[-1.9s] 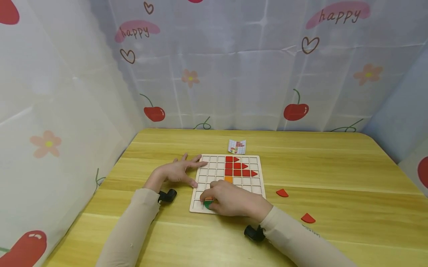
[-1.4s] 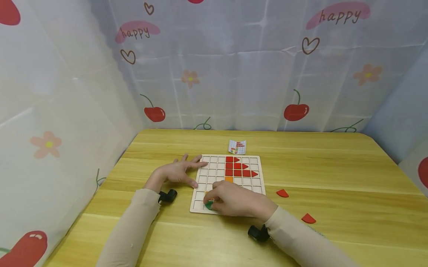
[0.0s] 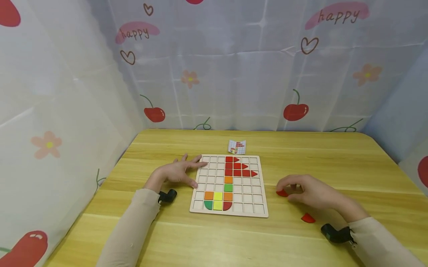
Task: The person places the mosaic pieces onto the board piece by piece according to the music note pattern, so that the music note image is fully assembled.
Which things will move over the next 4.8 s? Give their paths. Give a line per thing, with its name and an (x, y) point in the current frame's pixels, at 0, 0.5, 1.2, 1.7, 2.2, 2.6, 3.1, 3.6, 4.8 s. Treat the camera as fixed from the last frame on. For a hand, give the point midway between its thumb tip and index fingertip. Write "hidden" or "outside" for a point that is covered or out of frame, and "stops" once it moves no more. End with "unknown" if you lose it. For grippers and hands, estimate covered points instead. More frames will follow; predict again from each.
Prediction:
red quarter-circle mosaic piece: (282, 194) (283, 194) (286, 194) (285, 192) (269, 183) (244, 177) (218, 178) (210, 183) (210, 188)
right hand: (282, 195) (283, 194) (287, 194) (286, 192) (273, 184) (249, 179) (222, 179) (213, 184) (222, 190)

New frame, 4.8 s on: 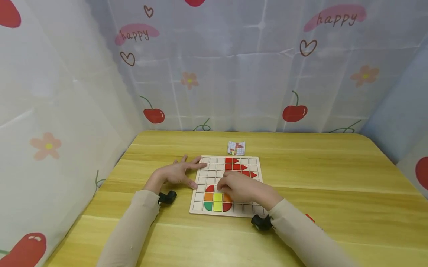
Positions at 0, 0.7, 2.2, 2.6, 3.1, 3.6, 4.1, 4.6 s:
red quarter-circle mosaic piece: (310, 217) (310, 217) (306, 215) (306, 214) (305, 212) (306, 210) (304, 208) (300, 205)
right hand: (222, 191) (251, 201) (303, 217) (303, 215) (302, 215) (302, 212) (301, 211) (297, 206)

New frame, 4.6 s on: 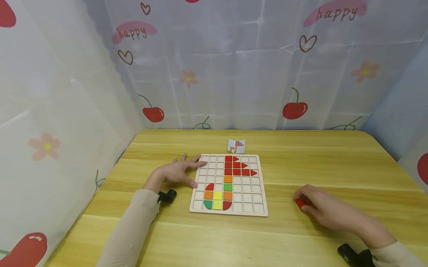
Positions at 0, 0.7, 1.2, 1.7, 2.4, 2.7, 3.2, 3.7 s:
red quarter-circle mosaic piece: (300, 203) (276, 185) (247, 178) (226, 179) (218, 186) stops
right hand: (297, 204) (274, 186) (246, 178) (224, 181) (217, 186) (217, 186) (218, 187) (231, 188)

